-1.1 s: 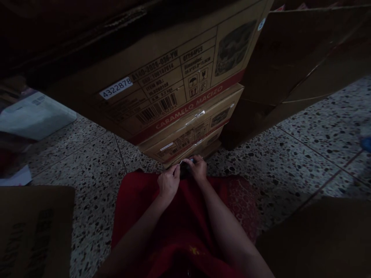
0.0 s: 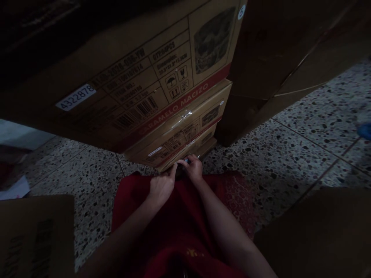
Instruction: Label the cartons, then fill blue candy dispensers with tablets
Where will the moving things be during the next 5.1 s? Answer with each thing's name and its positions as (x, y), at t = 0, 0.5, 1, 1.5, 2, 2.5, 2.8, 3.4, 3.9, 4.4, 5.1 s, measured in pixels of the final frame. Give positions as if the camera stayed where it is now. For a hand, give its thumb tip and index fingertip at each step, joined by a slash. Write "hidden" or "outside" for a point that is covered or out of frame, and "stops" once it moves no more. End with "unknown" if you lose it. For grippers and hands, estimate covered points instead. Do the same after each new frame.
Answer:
light blue label backing strip: (189, 161) (190, 161) (190, 173) (192, 179) (192, 182) (190, 181) (189, 179) (189, 175) (192, 171) (200, 153) (230, 208)
small white number sticker: hidden hidden hidden hidden (186, 178) (186, 174) (186, 168) (187, 161) (188, 160) (186, 160) (192, 174)
left hand: (171, 175)/(175, 164) (170, 176)/(174, 163) (176, 175)/(178, 165) (179, 166)/(181, 168) (180, 173)/(184, 172) (182, 173)/(187, 173) (184, 172)/(187, 171) (180, 166)/(183, 160) (184, 162)/(184, 164) (180, 162)/(181, 166) (184, 172)/(184, 174)
right hand: (180, 156)/(183, 162) (180, 157)/(184, 161) (195, 157)/(187, 162) (193, 172)/(193, 169) (189, 174)/(192, 170) (186, 170)/(190, 167) (184, 170)/(188, 166) (187, 164)/(184, 161) (193, 158)/(190, 159) (209, 143)/(207, 148) (245, 181)/(250, 177)

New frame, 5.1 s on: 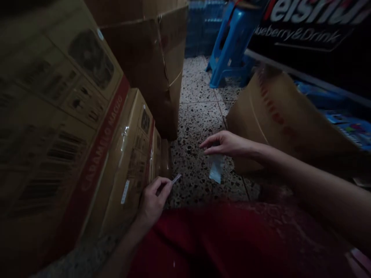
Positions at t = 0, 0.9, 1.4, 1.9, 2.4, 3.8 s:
light blue label backing strip: (216, 168) (201, 188) (199, 189) (196, 192) (193, 192) (192, 193)
small white number sticker: (176, 178) (177, 190) (175, 189) (174, 189) (173, 190) (174, 193)
left hand: (170, 184)/(171, 187) (178, 192)/(178, 193) (177, 192)/(177, 194) (175, 195)/(176, 195) (175, 195)/(175, 195) (175, 202)/(174, 201)
right hand: (204, 144)/(204, 140) (182, 181)/(182, 182) (178, 184)/(178, 186) (175, 186)/(175, 187) (173, 186)/(174, 187) (171, 185)/(175, 187)

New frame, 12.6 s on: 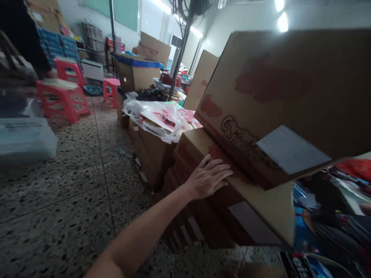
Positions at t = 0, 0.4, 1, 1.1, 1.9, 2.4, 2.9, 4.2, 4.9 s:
light blue label backing strip: hidden hidden hidden (137, 168) (141, 137) (151, 136) hidden (159, 230) outside
large white printed label: hidden hidden hidden hidden (154, 124) (147, 117) (142, 114) (172, 201) (193, 233)
yellow label backing sheet: hidden hidden (168, 135) (168, 135) (165, 134) (164, 131) hidden (164, 125) (164, 125)
left hand: (228, 185)/(233, 173) (225, 187)/(231, 175) (166, 129)/(166, 127) (163, 127)/(163, 128) (154, 128)/(154, 128) (152, 113)/(151, 115) (140, 108)/(138, 111) (178, 187)/(185, 180) (190, 223)/(186, 215)

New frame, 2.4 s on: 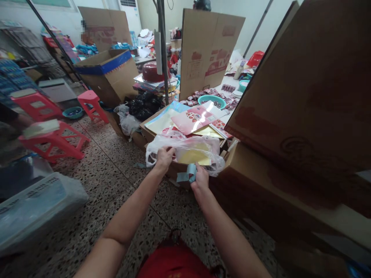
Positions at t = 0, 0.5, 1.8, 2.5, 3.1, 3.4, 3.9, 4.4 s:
light blue label backing strip: (188, 174) hidden outside outside outside outside (302, 265) (296, 255)
large white printed label: (174, 156) (175, 165) (268, 261) (293, 272) (299, 272) (297, 255) (297, 241) (292, 237)
left hand: (177, 147)/(176, 149) (170, 158)/(167, 160) (270, 247)/(265, 227) (289, 266)/(276, 255) (286, 256)/(284, 253) (284, 237)/(285, 238) (287, 228)/(286, 229) (281, 222)/(275, 222)

